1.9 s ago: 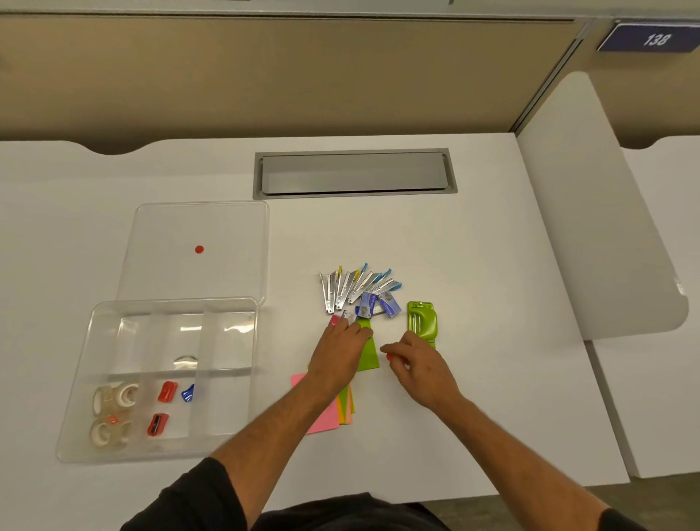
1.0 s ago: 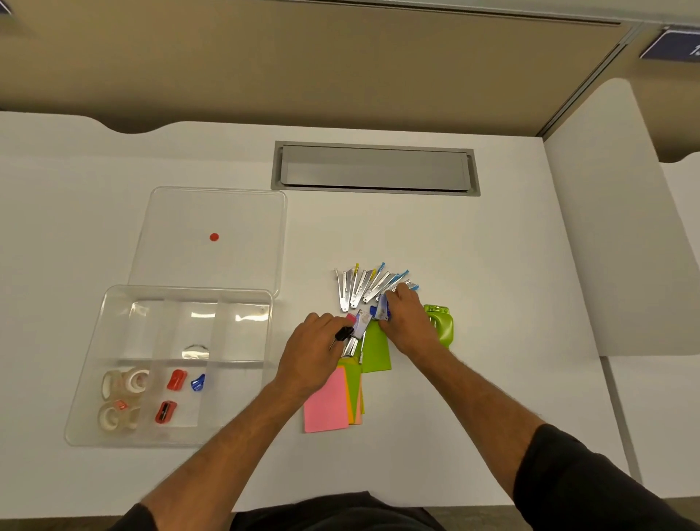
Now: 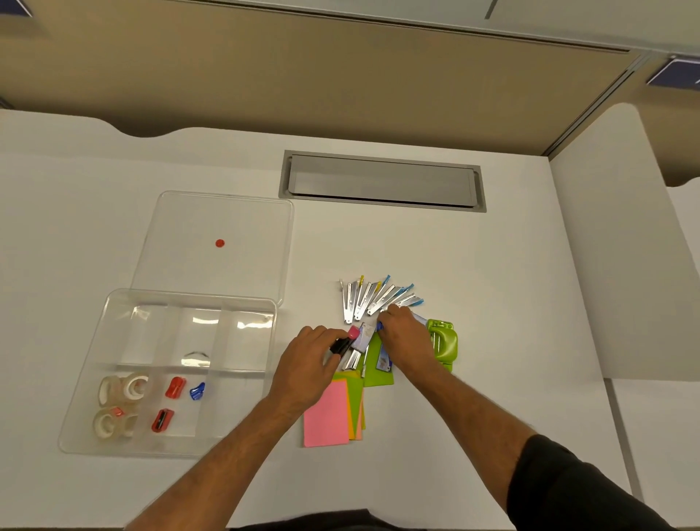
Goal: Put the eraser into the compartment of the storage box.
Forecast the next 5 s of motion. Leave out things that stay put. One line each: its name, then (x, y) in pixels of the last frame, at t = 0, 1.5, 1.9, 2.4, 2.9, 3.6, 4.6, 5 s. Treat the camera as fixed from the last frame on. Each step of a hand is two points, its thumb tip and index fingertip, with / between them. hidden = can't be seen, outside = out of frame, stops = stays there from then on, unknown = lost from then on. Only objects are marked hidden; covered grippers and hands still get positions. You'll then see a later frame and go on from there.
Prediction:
black pencil sharpener: (340, 346) (186, 403) (197, 407) (187, 407) (186, 410) stops
blue pencil sharpener: (380, 326) (231, 393) (215, 403) (202, 402) (165, 415) (146, 420) (166, 416) (172, 414)
red pencil sharpener: hidden hidden hidden (216, 409) (186, 415) (183, 417) (195, 417) (195, 417)
left hand: (339, 352)/(345, 334) (168, 425)/(174, 410) (172, 418)/(182, 402) (185, 422)/(190, 382) (156, 432)/(165, 407) (142, 432)/(143, 407) (158, 421)/(167, 401) (152, 419)/(168, 390)
right hand: (385, 332)/(383, 325) (229, 397)/(230, 392) (211, 407)/(212, 398) (195, 410)/(200, 406) (167, 427)/(164, 420) (188, 417)/(180, 408) (195, 406)/(196, 394) (195, 410)/(198, 398)

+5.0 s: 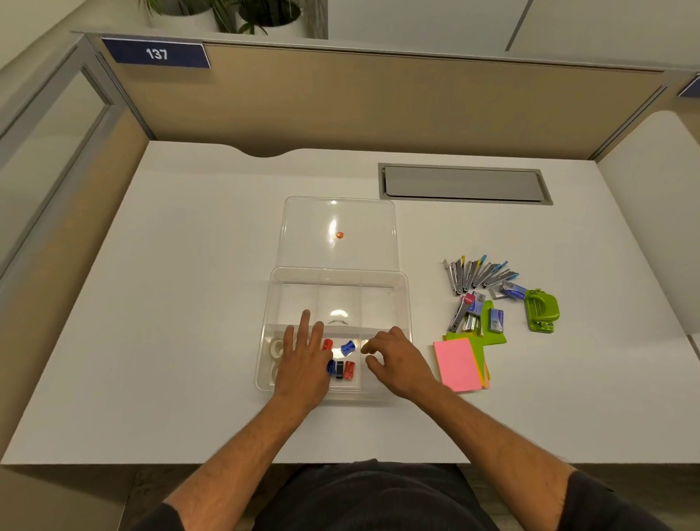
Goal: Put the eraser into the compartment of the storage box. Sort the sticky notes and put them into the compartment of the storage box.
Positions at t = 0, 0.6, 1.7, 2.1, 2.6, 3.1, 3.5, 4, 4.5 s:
pink sticky notes: (457, 365) (457, 365) (457, 365) (464, 365) (462, 369) (472, 362) (459, 360) (452, 361) (438, 357)
orange sticky notes: (482, 377) (482, 377) (482, 377) (482, 377) (482, 377) (472, 338) (466, 336) (457, 333) (455, 352)
left hand: (321, 369)/(328, 346) (340, 369)/(338, 341) (468, 360)/(457, 320) (466, 370)/(450, 335) (452, 361)/(452, 336) (457, 351)/(470, 345) (449, 347)/(463, 345) (443, 344)/(456, 343) (427, 343)/(438, 341)
right hand: (366, 353)/(362, 347) (373, 355)/(367, 341) (484, 355)/(488, 319) (508, 359)/(501, 332) (506, 356)/(497, 337) (492, 360)/(484, 345) (474, 366)/(471, 347) (457, 370)/(459, 341) (460, 353)/(454, 350)

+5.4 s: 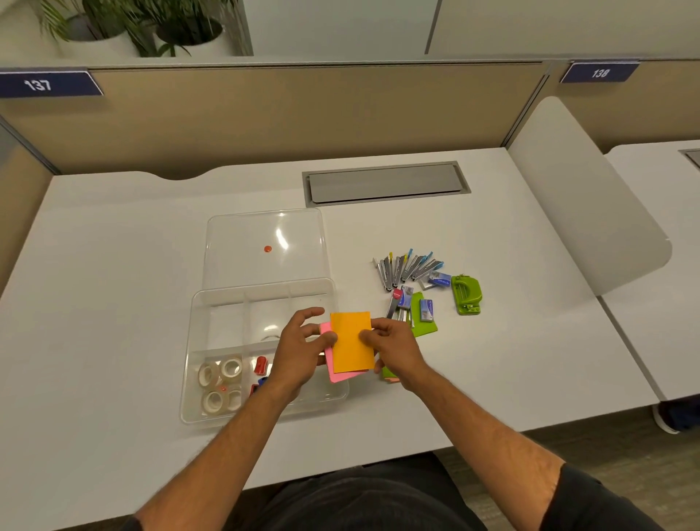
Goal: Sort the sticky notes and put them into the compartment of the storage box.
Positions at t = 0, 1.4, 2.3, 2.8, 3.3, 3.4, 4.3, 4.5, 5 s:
pink sticky notes: (340, 355) (326, 361) (323, 363) (320, 365) (319, 364) (320, 365) (304, 359) (297, 364) (255, 366)
orange sticky notes: (351, 342) (338, 353) (335, 354) (331, 357) (330, 356) (331, 357) (320, 358) (312, 368) (285, 384)
green sticky notes: (388, 372) (392, 346) (387, 350) (389, 349) (393, 350) (392, 350) (361, 325) (336, 334) (304, 348)
salmon sticky notes: hidden hidden hidden (378, 365) (381, 366) (381, 369) (337, 332) (315, 341) (281, 352)
left hand: (334, 331)/(322, 310) (318, 346)/(311, 321) (316, 347)/(309, 321) (312, 348)/(305, 323) (312, 347)/(305, 323) (312, 347)/(305, 323) (294, 348)/(305, 336) (289, 348)/(297, 337) (269, 361)/(256, 348)
right hand: (362, 331)/(364, 325) (386, 364)/(413, 345) (387, 364)/(408, 346) (386, 367)/(419, 342) (394, 364)/(414, 349) (393, 368)/(411, 355) (359, 328)/(361, 323) (339, 333)/(340, 331) (333, 331)/(329, 330)

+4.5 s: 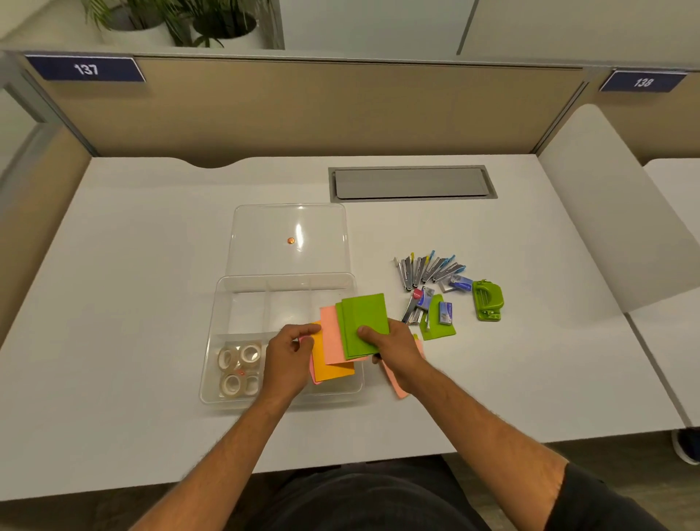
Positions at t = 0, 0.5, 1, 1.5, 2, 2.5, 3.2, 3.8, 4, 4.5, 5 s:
pink sticky notes: (316, 355) (271, 354) (255, 348) (256, 347) (261, 343) (267, 341) (292, 345) (265, 339) (267, 342) (277, 341) (312, 347)
orange sticky notes: (330, 360) (302, 374) (289, 366) (288, 367) (293, 370) (298, 370) (312, 357) (287, 344) (289, 347) (301, 350) (342, 326)
green sticky notes: (363, 325) (320, 340) (320, 359) (313, 352) (312, 353) (314, 358) (314, 358) (314, 358) (314, 358) hidden hidden
salmon sticky notes: (335, 334) (300, 341) (287, 339) (287, 340) (294, 340) (300, 339) (326, 336) (337, 357) (335, 359) (334, 373) (334, 373)
left hand: (308, 339)/(317, 328) (288, 349)/(277, 335) (274, 344)/(263, 331) (275, 345)/(264, 332) (273, 346)/(271, 328) (280, 344)/(276, 326) (297, 338)/(287, 311) (268, 333)/(256, 316) (270, 336)/(255, 320) (282, 340)/(269, 319) (292, 338)/(299, 321)
right hand: (359, 328)/(359, 325) (353, 325)/(349, 324) (352, 341)/(357, 352) (358, 340)/(357, 350) (347, 353)/(347, 347) (345, 352)/(349, 347) (344, 333)/(349, 338) (347, 348)/(351, 345) (344, 351)/(345, 342) (322, 342)/(328, 339) (361, 323)/(364, 331)

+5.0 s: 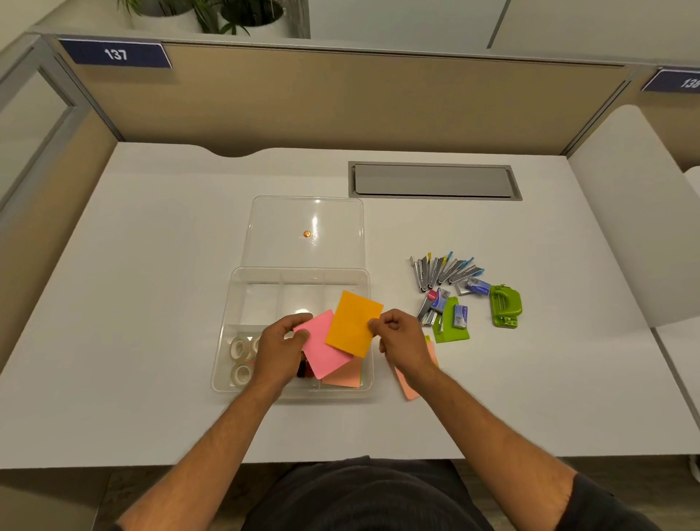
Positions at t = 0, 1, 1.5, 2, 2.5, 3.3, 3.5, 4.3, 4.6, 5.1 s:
pink sticky notes: (324, 345) (346, 363) (353, 368) (353, 368) hidden hidden hidden hidden hidden hidden
orange sticky notes: (354, 324) (398, 323) (360, 341) (348, 357) (352, 360) (346, 375) stops
salmon sticky notes: (413, 372) (413, 372) (413, 372) (415, 366) (413, 367) (394, 344) (387, 349) (365, 347) (361, 346) (346, 338)
creased salmon sticky notes: hidden hidden hidden hidden hidden (415, 383) (415, 383) (414, 363) (416, 355) (387, 334)
yellow-green sticky notes: (418, 339) (418, 339) (418, 339) (418, 339) (418, 339) (418, 339) (418, 339) (418, 339) (399, 347) (364, 328)
left hand: (304, 333)/(312, 316) (340, 341)/(344, 333) (336, 345)/(338, 334) (331, 357)/(336, 339) (335, 358)/(336, 346) (371, 356)/(364, 335) (364, 358)/(362, 345) (345, 359)/(344, 346) (344, 356)/(341, 344) (345, 348)/(341, 329)
right hand: (374, 323)/(377, 330) (409, 323)/(413, 330) (385, 331)/(383, 336) (417, 364)/(432, 355) (406, 376)/(429, 358) (396, 341)/(398, 346) (390, 344)/(391, 352) (403, 377)/(433, 359) (412, 357)/(427, 350) (388, 332)/(383, 334)

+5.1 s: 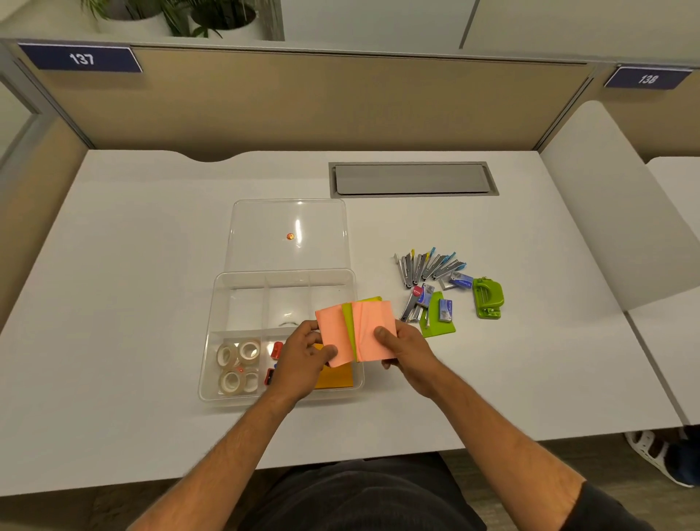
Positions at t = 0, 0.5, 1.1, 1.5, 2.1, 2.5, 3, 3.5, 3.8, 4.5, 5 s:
salmon sticky notes: (334, 335) (322, 338) (312, 334) (293, 323) (269, 314) (264, 318) (278, 322) (306, 329) (321, 344) (325, 362) (322, 367)
creased salmon sticky notes: (374, 331) (354, 340) (347, 342) (364, 334) (339, 355) (330, 359) (327, 374) (327, 374) (327, 374) hidden hidden
yellow-green sticky notes: (351, 325) (329, 334) (322, 331) (317, 328) (293, 322) (291, 326) (304, 328) (333, 335) (354, 324) (351, 349) (340, 359)
left hand: (334, 348)/(329, 329) (331, 349)/(324, 328) (322, 341)/(318, 324) (302, 330)/(295, 318) (281, 328)/(276, 323) (279, 334)/(272, 327) (290, 335)/(284, 323) (309, 335)/(306, 325) (308, 346)/(311, 340) (315, 363)/(311, 335) (318, 367)/(314, 346)
right hand: (375, 329)/(371, 332) (362, 327)/(352, 331) (363, 333)/(358, 324) (385, 335)/(376, 325) (356, 348)/(348, 330) (349, 348)/(345, 336) (344, 334)/(341, 328) (348, 329)/(351, 328) (370, 321)/(371, 322) (366, 345)/(369, 345) (352, 358)/(359, 350)

